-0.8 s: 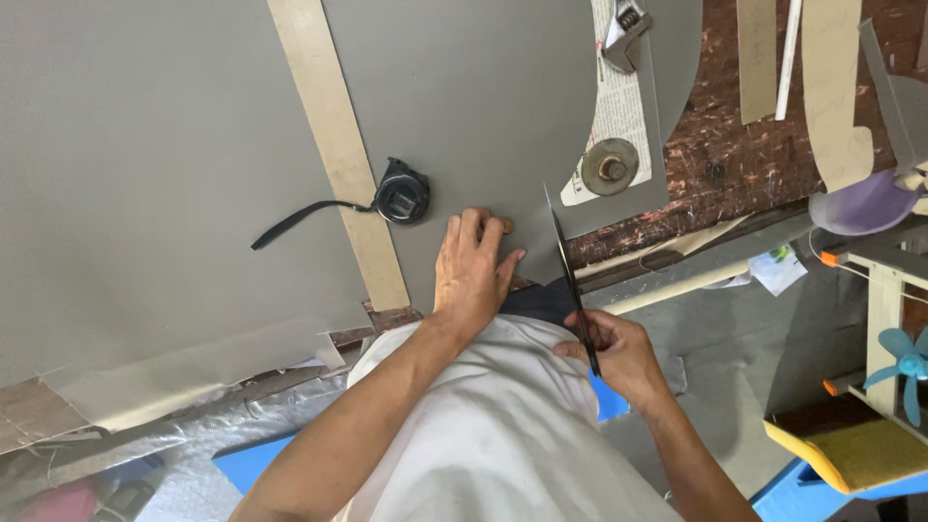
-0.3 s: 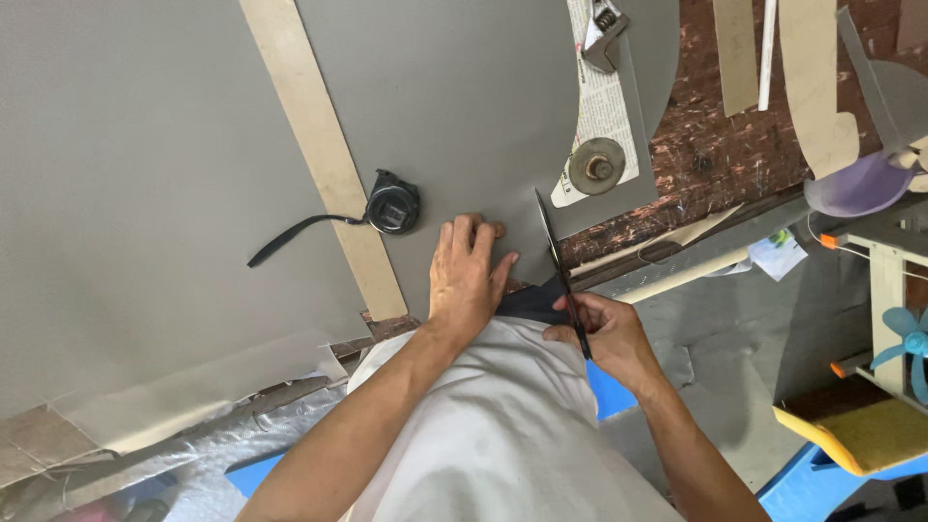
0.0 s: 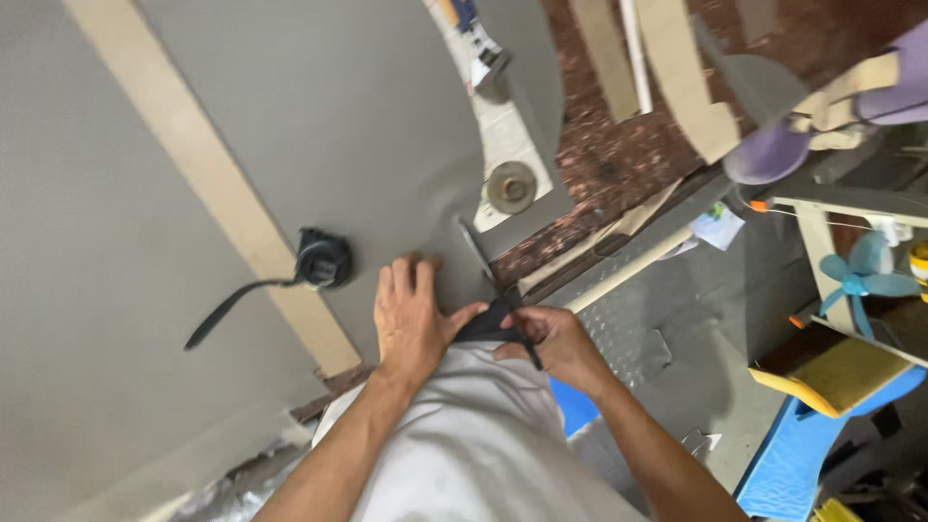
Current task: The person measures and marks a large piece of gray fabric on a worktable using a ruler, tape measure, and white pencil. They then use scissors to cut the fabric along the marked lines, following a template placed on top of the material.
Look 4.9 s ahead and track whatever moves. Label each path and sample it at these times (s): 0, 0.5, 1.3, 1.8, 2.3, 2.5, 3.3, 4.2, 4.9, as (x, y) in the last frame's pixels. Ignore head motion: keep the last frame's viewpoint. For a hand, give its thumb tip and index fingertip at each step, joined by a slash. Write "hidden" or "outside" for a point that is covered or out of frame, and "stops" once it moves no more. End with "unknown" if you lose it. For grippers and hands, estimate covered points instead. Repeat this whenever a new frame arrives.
black scissors with red-trimmed handles: (502, 294) (472, 316) (442, 308) (438, 307) (437, 303) (438, 305) (451, 293) (467, 276) (481, 258)
left hand: (477, 307)/(437, 263) (433, 277)/(435, 220) (430, 279)/(451, 224) stops
right hand: (496, 355)/(503, 331) (459, 387)/(469, 369) (395, 361)/(411, 361) (391, 356)/(401, 353) (389, 353)/(399, 346) (391, 353)/(402, 351) (411, 348)/(423, 340) (436, 335)/(447, 326) (459, 320)/(469, 306)

